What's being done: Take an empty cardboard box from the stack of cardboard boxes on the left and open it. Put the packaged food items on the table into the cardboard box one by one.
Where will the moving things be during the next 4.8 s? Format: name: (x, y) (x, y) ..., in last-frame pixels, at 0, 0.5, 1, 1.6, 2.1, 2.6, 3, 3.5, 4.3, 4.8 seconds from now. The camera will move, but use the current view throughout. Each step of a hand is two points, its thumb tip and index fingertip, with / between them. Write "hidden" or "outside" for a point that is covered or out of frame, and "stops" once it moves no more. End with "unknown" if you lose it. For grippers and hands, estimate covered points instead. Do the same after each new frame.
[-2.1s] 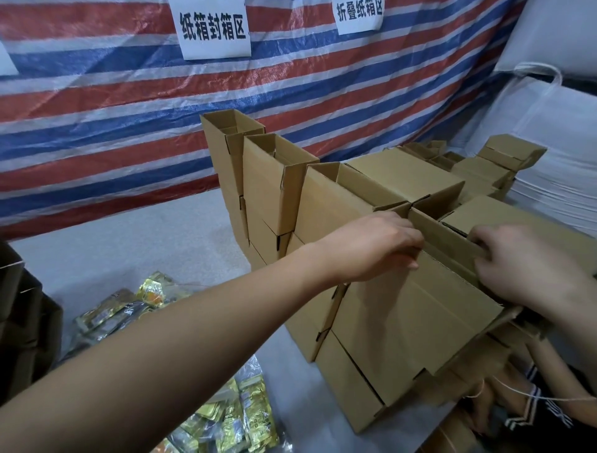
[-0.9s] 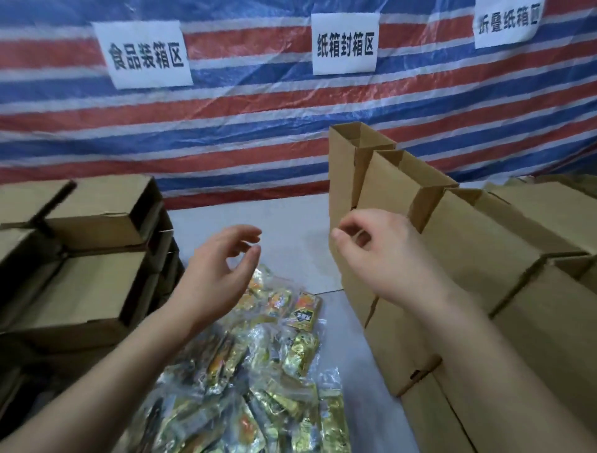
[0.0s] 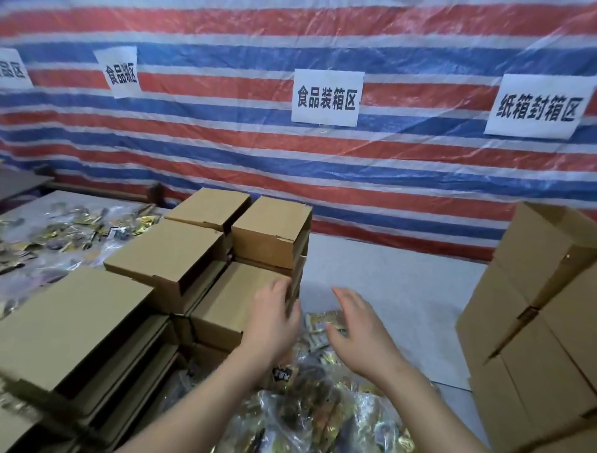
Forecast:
open brown cardboard box: (272, 231) (271, 227) (323, 214) (377, 413) outside outside outside outside outside outside
left hand: (298, 297)/(291, 276) (302, 247)/(293, 225) (307, 192)/(316, 189) (344, 350)/(361, 352) outside outside outside outside outside (318, 405)/(312, 400)
right hand: (325, 318)/(332, 282) (335, 253)/(339, 220) (357, 204)/(366, 167) (411, 372)/(417, 380) outside outside outside outside outside outside

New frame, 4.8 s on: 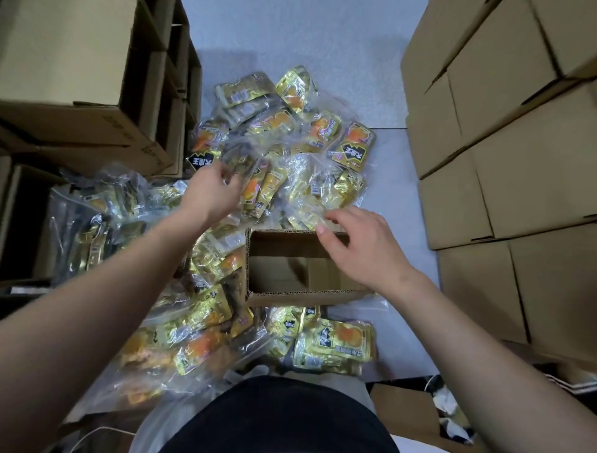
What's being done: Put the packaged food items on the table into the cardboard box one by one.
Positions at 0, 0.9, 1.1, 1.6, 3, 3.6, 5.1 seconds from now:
open brown cardboard box: (306, 268) (311, 267) (311, 267) (311, 267) (303, 275) (304, 280) (306, 281)
clear bag of gold snack packets: (239, 163) (222, 148) (229, 110) (340, 83) (283, 277) (285, 283) (299, 278)
left hand: (238, 174)/(232, 173) (209, 170)/(207, 157) (216, 131)/(218, 114) (343, 126)/(327, 81) (258, 231)/(261, 250) (258, 236)/(263, 253) (256, 244)/(261, 256)
right hand: (318, 224)/(324, 219) (332, 201)/(332, 216) (308, 165)/(309, 164) (342, 40)/(292, 62) (285, 291)/(279, 294) (282, 285)/(298, 297) (286, 260)/(284, 278)

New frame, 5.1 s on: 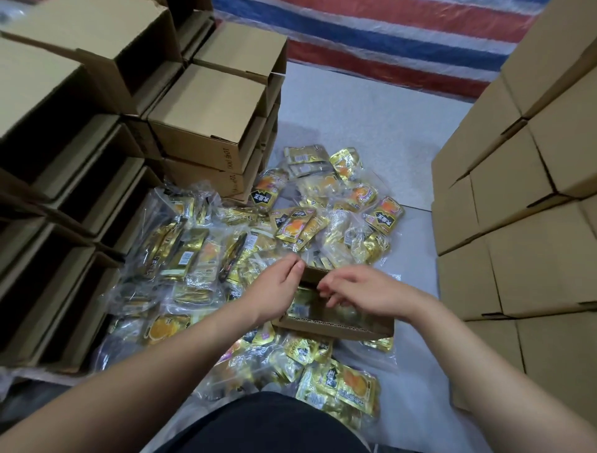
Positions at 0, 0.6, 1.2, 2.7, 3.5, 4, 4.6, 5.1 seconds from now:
clear bag of gold snack packets: (300, 228) (300, 228) (305, 227) (397, 174) (386, 220) (347, 251) (325, 301) (316, 302)
left hand: (303, 261)/(303, 274) (307, 238)/(307, 252) (322, 240)/(296, 221) (393, 143)/(386, 129) (361, 146)/(363, 131) (347, 250)/(353, 221) (310, 259)/(306, 279) (308, 259)/(306, 279)
right hand: (324, 278)/(320, 293) (351, 251)/(360, 275) (386, 225)/(391, 249) (410, 127)/(361, 148) (363, 231)/(372, 204) (346, 274)/(347, 208) (323, 317)/(318, 300) (317, 318)/(310, 292)

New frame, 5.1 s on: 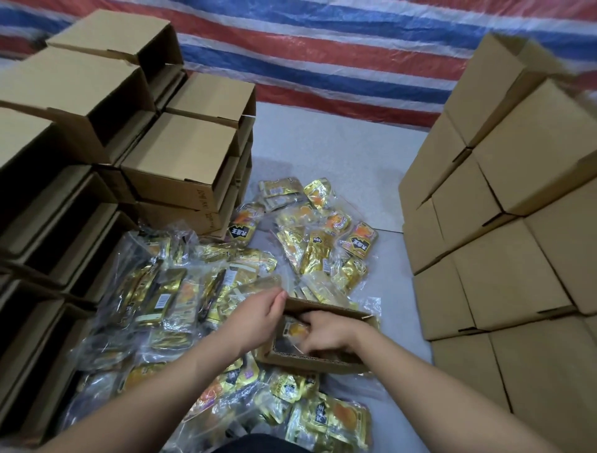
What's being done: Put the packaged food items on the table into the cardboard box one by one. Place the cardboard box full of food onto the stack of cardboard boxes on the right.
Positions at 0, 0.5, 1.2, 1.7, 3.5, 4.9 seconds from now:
open brown cardboard box: (315, 336) (318, 335) (319, 336) (319, 335) (397, 175) (398, 190)
clear bag of gold snack packets: (298, 334) (297, 337) (293, 337) (401, 178) stops
left hand: (287, 292)/(286, 312) (286, 292)/(285, 311) (287, 293)/(287, 311) (287, 292)/(289, 308) (395, 177)/(398, 184) (301, 214)/(305, 222)
right hand: (300, 352)/(292, 324) (297, 344)/(312, 353) (292, 332)/(297, 350) (333, 302)/(329, 284) (410, 180)/(406, 175) (318, 222)/(312, 227)

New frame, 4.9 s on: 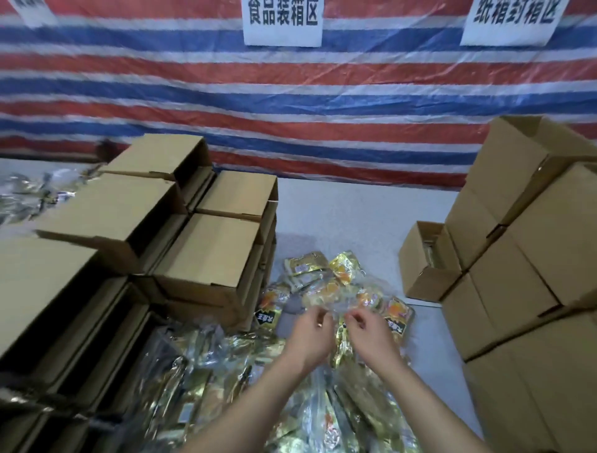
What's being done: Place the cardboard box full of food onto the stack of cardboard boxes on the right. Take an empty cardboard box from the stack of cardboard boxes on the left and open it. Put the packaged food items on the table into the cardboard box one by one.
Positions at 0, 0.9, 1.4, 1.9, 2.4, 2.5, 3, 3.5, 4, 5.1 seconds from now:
open brown cardboard box: hidden outside outside (278, 428) (334, 445) (328, 452) outside (345, 444) stops
clear bag of gold snack packets: (341, 338) (341, 338) (341, 338) (341, 338) (341, 338) (341, 338) (341, 338) (341, 338) (347, 330) (449, 277)
left hand: (329, 312)/(333, 320) (1, 423)/outside outside (247, 372)/(250, 362) (313, 397)/(309, 394) (310, 406)/(306, 406) (329, 415)/(322, 410) (349, 343)/(367, 333) (348, 353)/(368, 337) (455, 316)/(449, 291)
right hand: (347, 317)/(342, 322) (8, 396)/outside outside (326, 378)/(311, 375) (375, 414)/(379, 431) (368, 427)/(360, 428) (377, 438)/(375, 426) (402, 387)/(393, 400) (416, 361)/(419, 385) (443, 294)/(400, 270)

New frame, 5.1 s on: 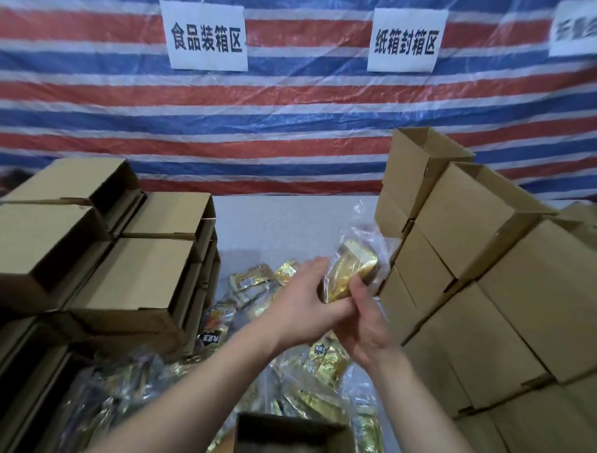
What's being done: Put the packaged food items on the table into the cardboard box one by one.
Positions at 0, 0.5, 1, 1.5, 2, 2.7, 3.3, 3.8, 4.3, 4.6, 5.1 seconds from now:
open brown cardboard box: (291, 435) (291, 435) outside outside outside outside outside (300, 443) stops
clear bag of gold snack packets: (353, 266) (370, 336) (264, 445) outside outside outside outside stops
clear bag of gold snack packets: (272, 342) (272, 342) (272, 342) (272, 342) (272, 342) (272, 342) (272, 342) (272, 342) (279, 345) (270, 347) (280, 293)
left hand: (358, 299)/(355, 279) (280, 366)/(275, 325) (245, 413)/(256, 409) (255, 416)/(258, 431) (253, 414)/(259, 426) (255, 408)/(260, 421) (257, 409)/(262, 424) (280, 343)/(284, 324) (277, 366)/(296, 333) (274, 366)/(287, 335) (304, 298)/(287, 301)
right hand: (341, 279)/(318, 266) (345, 331)/(350, 303) outside/(249, 437) outside outside (274, 448)/outside (307, 386)/(316, 418) (309, 385)/(322, 412) (315, 383)/(322, 406) (314, 384)/(322, 408) (324, 327)/(322, 329)

